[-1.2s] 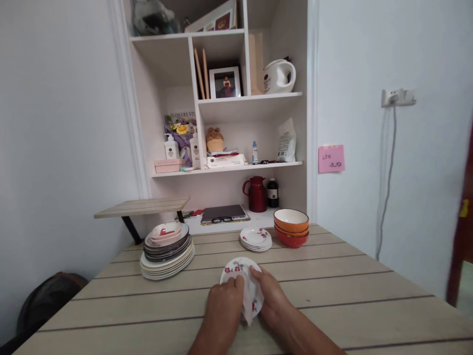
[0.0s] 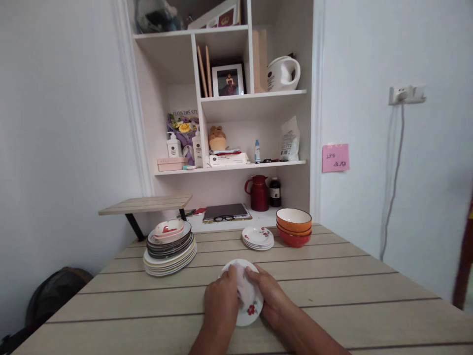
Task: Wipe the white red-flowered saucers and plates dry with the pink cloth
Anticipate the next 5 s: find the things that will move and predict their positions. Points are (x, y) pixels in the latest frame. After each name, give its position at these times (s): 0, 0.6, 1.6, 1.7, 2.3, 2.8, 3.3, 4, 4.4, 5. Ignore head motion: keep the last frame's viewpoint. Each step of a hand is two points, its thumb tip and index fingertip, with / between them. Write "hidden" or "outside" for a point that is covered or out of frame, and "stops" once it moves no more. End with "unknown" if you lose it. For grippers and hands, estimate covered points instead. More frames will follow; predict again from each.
pink cloth: (242, 284) (246, 289) (254, 304) (253, 304) (236, 286) (234, 285) (252, 302) (238, 291) (249, 293) (254, 301)
left hand: (230, 286)/(234, 280) (235, 297)/(239, 285) (248, 305)/(253, 300) (248, 308)/(253, 301) (226, 290)/(229, 280) (227, 288)/(231, 280) (246, 300)/(249, 297) (228, 290)/(231, 284) (238, 294)/(243, 286) (244, 303)/(248, 294)

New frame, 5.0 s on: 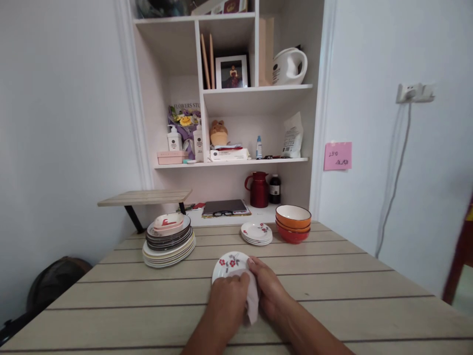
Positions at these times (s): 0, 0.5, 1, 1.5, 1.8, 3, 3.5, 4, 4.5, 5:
pink cloth: (251, 294) (236, 278) (252, 295) (245, 287) (253, 296) (238, 278) (252, 294) (239, 284) (250, 292) (221, 281)
left hand: (242, 295)/(246, 287) (226, 279)/(227, 275) (244, 295)/(247, 289) (235, 292)/(236, 284) (244, 291)/(247, 291) (225, 276)/(228, 275) (243, 291)/(246, 289) (222, 279)/(224, 277) (242, 303)/(246, 289) (214, 288)/(215, 282)

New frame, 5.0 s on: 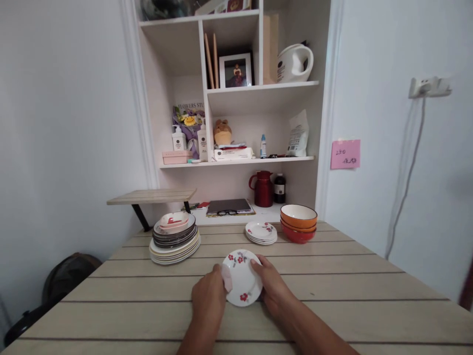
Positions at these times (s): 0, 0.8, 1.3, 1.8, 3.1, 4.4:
pink cloth: (226, 279) (249, 270) (246, 269) (241, 264) (253, 279) (237, 266)
left hand: (219, 286)/(220, 280) (255, 302)/(254, 276) (244, 289)/(246, 261) (239, 281)/(243, 262) (248, 295)/(257, 276) (228, 280)/(227, 263)

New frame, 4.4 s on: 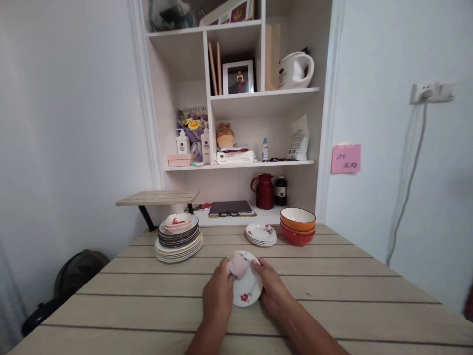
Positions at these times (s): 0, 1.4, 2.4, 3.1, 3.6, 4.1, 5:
pink cloth: (237, 265) (252, 279) (244, 271) (250, 276) stops
left hand: (229, 277)/(228, 262) (240, 286)/(247, 266) (232, 279)/(234, 262) (239, 287)/(243, 266) (240, 289)/(242, 273) (235, 284)/(238, 264) (238, 285)/(240, 266)

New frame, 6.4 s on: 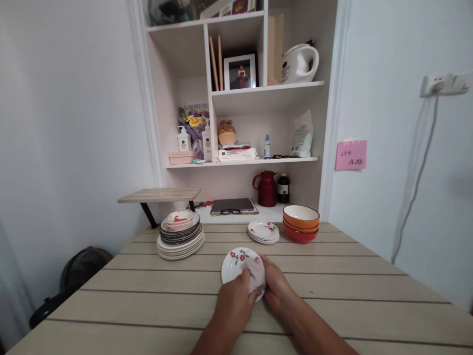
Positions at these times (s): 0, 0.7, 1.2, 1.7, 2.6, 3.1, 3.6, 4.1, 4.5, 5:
pink cloth: (255, 273) (256, 276) (242, 265) (255, 276) (253, 271) (240, 266) (242, 265) (251, 272) (252, 274) (245, 265)
left hand: (256, 292)/(252, 274) (257, 297)/(251, 277) (243, 278)/(236, 271) (257, 295)/(252, 281) (254, 290)/(249, 272) (241, 282)/(237, 275) (241, 278)/(235, 247) (248, 285)/(248, 269) (247, 286)/(254, 268) (240, 275)/(240, 266)

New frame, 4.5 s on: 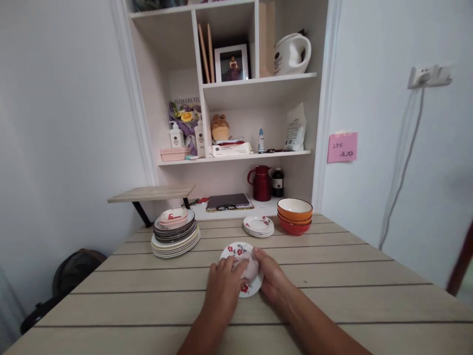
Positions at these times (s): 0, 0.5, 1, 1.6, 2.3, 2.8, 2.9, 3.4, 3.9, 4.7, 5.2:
pink cloth: (248, 268) (240, 260) (250, 270) (248, 271) (247, 268) (237, 267) (244, 271) (235, 262) (250, 275) (250, 272) (229, 259)
left hand: (242, 280)/(249, 262) (235, 270)/(236, 261) (248, 280)/(247, 268) (248, 279)/(244, 275) (247, 280)/(244, 277) (238, 272)/(235, 274) (246, 277)/(243, 277) (232, 268)/(229, 251) (247, 281)/(254, 269) (243, 280)/(252, 266) (225, 270)/(225, 257)

